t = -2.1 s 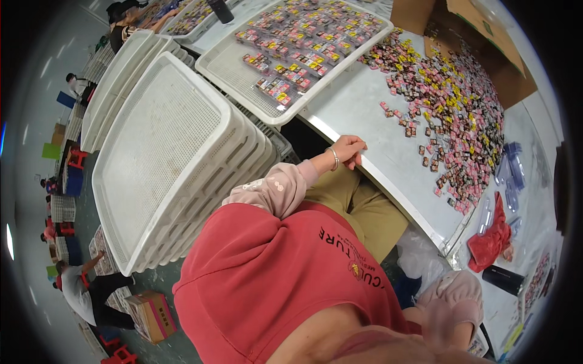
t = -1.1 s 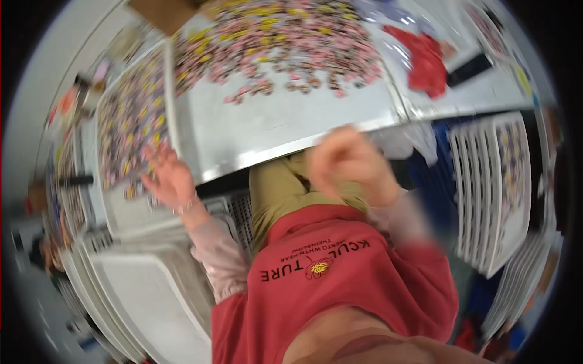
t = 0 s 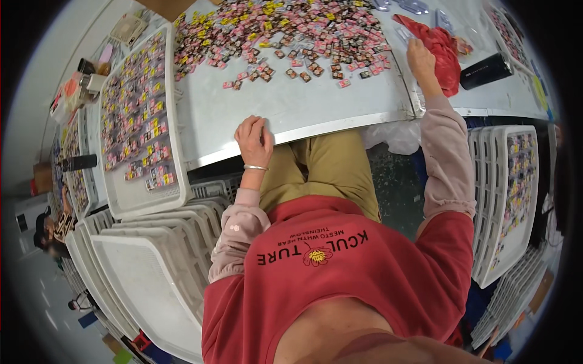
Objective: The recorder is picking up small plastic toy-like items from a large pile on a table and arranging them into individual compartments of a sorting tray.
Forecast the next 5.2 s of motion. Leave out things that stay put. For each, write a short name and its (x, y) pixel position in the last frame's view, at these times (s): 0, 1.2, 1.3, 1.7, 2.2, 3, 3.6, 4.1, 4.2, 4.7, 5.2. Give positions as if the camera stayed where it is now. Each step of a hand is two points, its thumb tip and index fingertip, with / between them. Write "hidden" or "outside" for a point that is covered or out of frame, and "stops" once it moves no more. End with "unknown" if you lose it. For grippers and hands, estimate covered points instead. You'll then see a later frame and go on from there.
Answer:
clear plastic blister tray: (405, 38) (274, 114) (274, 108) (282, 106) (282, 107) (265, 106) (277, 112) (279, 112) (280, 114) (272, 109) (276, 106)
small pink toy packet: (227, 85) (232, 92) (246, 107) (262, 110) (261, 108) hidden hidden hidden hidden hidden hidden
small brown toy packet: (291, 74) (291, 74) (291, 74) (290, 74) (284, 83) (275, 103) (260, 112) (266, 109) (266, 111) (261, 111) (261, 111)
left hand: (264, 128)/(264, 120) (232, 90)/(230, 88) (248, 100)/(247, 97) (258, 105)/(257, 103) (266, 113)/(259, 104) (249, 100)/(249, 97) (257, 105)/(253, 105) (259, 108)/(257, 108) (260, 107)/(258, 106) (258, 124)/(255, 114) (271, 128)/(263, 110)
right hand: (412, 45)/(412, 43) (288, 120)/(282, 112) (294, 115)/(290, 105) (296, 74)/(293, 66) (285, 89)/(279, 80) (277, 101)/(275, 97) (264, 108)/(267, 103) (268, 105)/(271, 101) (270, 104)/(272, 101) (264, 97)/(261, 95) (255, 67)/(251, 64)

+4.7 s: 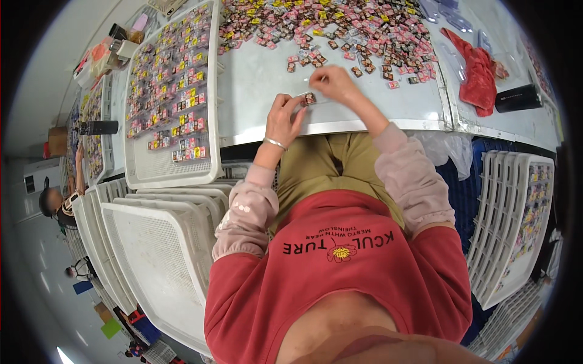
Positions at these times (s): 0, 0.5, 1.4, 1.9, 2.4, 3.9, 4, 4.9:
small pale blue toy packet: (307, 37) (300, 45) (316, 95) (319, 94) (319, 94) (319, 94) (319, 94) hidden
small yellow toy packet: hidden hidden hidden (316, 31) (337, 61) (323, 88) (324, 90) (320, 97)
left hand: (305, 110)/(303, 98) (317, 115)/(313, 96) (316, 117)/(314, 99) (310, 113)/(309, 96) (307, 109)/(308, 94) (318, 110)/(318, 99) (318, 111)/(319, 100) (323, 118)/(324, 102)
right hand: (313, 84)/(310, 81) (305, 53)/(302, 50) (318, 98)/(318, 97) (323, 32)/(317, 26) (341, 61)/(331, 57) (324, 86)/(323, 82) (324, 88)/(323, 84) (342, 20)/(335, 15)

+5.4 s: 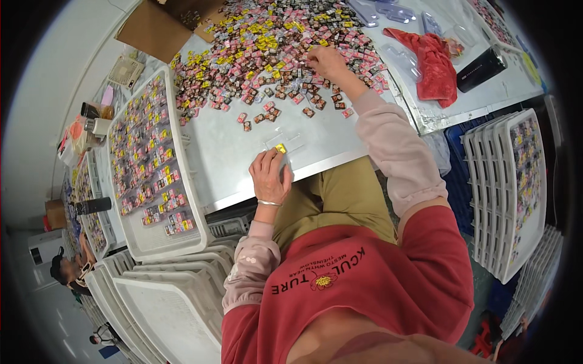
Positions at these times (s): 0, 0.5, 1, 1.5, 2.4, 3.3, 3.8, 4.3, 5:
small pink toy packet: (312, 57) (302, 78) (285, 147) stops
small brown toy packet: hidden hidden hidden (323, 88) (307, 136) stops
small black toy packet: hidden hidden (364, 100) (364, 100) (364, 100) (366, 97) (363, 101) (299, 140) hidden
left hand: (285, 167)/(281, 152) (281, 162)/(275, 148) (288, 164)/(284, 150) (282, 165)/(276, 149) (290, 156)/(277, 141) (277, 155)/(275, 147) (271, 159)/(271, 152) (292, 134)/(300, 133) (249, 167)/(256, 163)
right hand: (310, 63)/(308, 59) (303, 78)/(302, 68) (289, 146)/(287, 143) (326, 89)/(323, 86) (312, 134)/(304, 126) (364, 98)/(369, 91) (361, 104)/(362, 93) (301, 141)/(296, 129) (307, 166)/(301, 162)

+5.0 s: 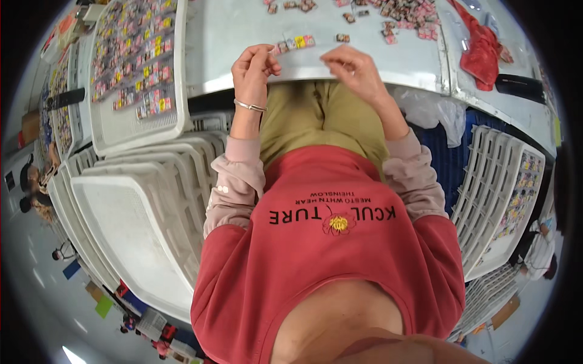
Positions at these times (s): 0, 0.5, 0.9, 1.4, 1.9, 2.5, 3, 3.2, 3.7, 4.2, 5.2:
clear plastic blister tray: (297, 39) (297, 39) (297, 39) (297, 39) (297, 39) (297, 39) (297, 39) (297, 39) (311, 39) (297, 39) (292, 43)
small black toy packet: hidden hidden (320, 83) (313, 100) (328, 80) (323, 69) (321, 67) (324, 83) (327, 32) (314, 44) (305, 38)
left hand: (262, 48)/(271, 47) (316, 98)/(316, 91) (317, 95)/(316, 91) (302, 96)/(304, 98) (312, 80)/(319, 82) (311, 65)/(323, 73) (309, 64)/(323, 72) (310, 74)/(321, 81) (307, 48)/(310, 37) (304, 58)/(311, 48) (288, 59)/(296, 43)
right hand: (329, 69)/(324, 62) (347, 107)/(342, 100) (355, 112)/(350, 105) (346, 104)/(340, 96) (334, 82)/(326, 72) (329, 72)/(325, 56) (326, 72)/(324, 55) (330, 85)/(320, 73) (327, 37)/(324, 27) (319, 40)/(316, 38) (347, 21)/(347, 19)

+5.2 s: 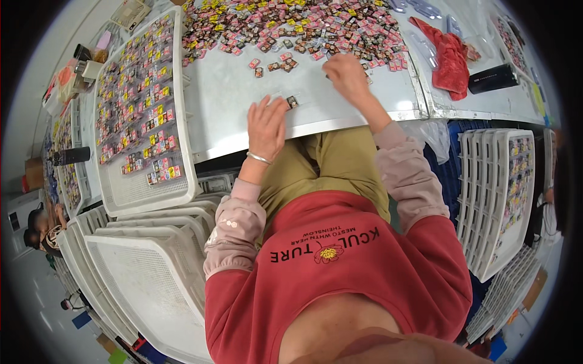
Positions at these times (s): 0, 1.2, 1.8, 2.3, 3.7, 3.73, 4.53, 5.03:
small pink toy packet: (328, 72) (297, 98) (300, 96) (307, 97) stops
small pale blue toy packet: hidden hidden hidden (325, 44) (274, 99) stops
small dark brown toy packet: hidden hidden hidden hidden (290, 63) (290, 63) (278, 95) (282, 95)
left hand: (280, 118)/(285, 103) (292, 113)/(292, 100) (243, 106)/(241, 88) (281, 116)/(282, 101) (274, 116)/(271, 104) (273, 116)/(271, 104) (281, 116)/(278, 102) (255, 113)/(251, 96)
right hand: (327, 71)/(327, 68) (302, 104)/(297, 99) (310, 106)/(300, 93) (329, 48)/(324, 39) (294, 60)/(290, 54) (295, 60)/(291, 54) (277, 89)/(277, 88) (285, 52)/(287, 50)

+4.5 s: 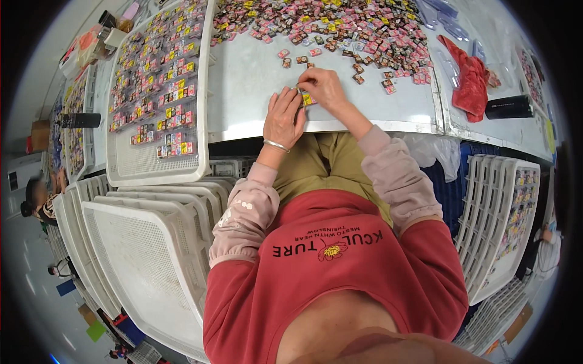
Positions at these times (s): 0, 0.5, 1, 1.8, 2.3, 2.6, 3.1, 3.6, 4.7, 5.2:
clear plastic blister tray: (306, 96) (306, 96) (307, 97) (305, 97) (312, 97) (315, 95) (310, 90) (308, 91) (266, 55) (134, 142)
small pink toy packet: (284, 107) (284, 107) (284, 107) (284, 107) (284, 107) hidden hidden hidden (226, 70) hidden
small brown toy packet: (292, 103) (292, 103) (292, 103) (292, 103) (292, 103) hidden hidden hidden (244, 61) hidden
small pale blue toy packet: (300, 102) (300, 102) (300, 102) (300, 102) (300, 102) hidden hidden hidden (249, 63) hidden
small yellow toy packet: (307, 99) (307, 99) (307, 99) (307, 99) (307, 99) hidden hidden hidden (262, 59) hidden
small pink toy packet: (313, 99) (313, 99) (313, 99) (313, 99) (313, 99) hidden hidden hidden (271, 62) hidden
small black toy packet: (322, 97) (322, 97) (322, 97) (322, 97) (322, 97) hidden hidden hidden (277, 66) hidden
small pink toy packet: (330, 96) (330, 96) (330, 96) (330, 96) (330, 96) hidden hidden hidden (295, 63) hidden
small pale blue toy packet: (298, 92) (298, 92) (298, 92) (298, 92) (298, 92) hidden hidden hidden (258, 45) hidden
small dark brown toy packet: (302, 89) (306, 90) (306, 90) (306, 90) (306, 90) hidden hidden hidden (270, 44) hidden
small pink toy packet: hidden (314, 49) (313, 67) (315, 90) (315, 90) hidden hidden hidden (279, 44) hidden
left hand: (302, 109)/(301, 95) (278, 103)/(276, 85) (307, 105)/(301, 85) (278, 103)/(272, 99) (287, 102)/(281, 90) (324, 121)/(317, 95) (326, 119)/(317, 93) (326, 120)/(317, 93) (241, 57)/(248, 47) (111, 130)/(116, 123)
right hand: (302, 83)/(302, 82) (315, 48)/(317, 47) (315, 71)/(315, 69) (332, 91)/(336, 87) (335, 85)/(334, 82) (322, 96)/(318, 90) (318, 84)/(318, 81) (316, 89)/(317, 88) (303, 53)/(300, 50) (319, 76)/(316, 76)

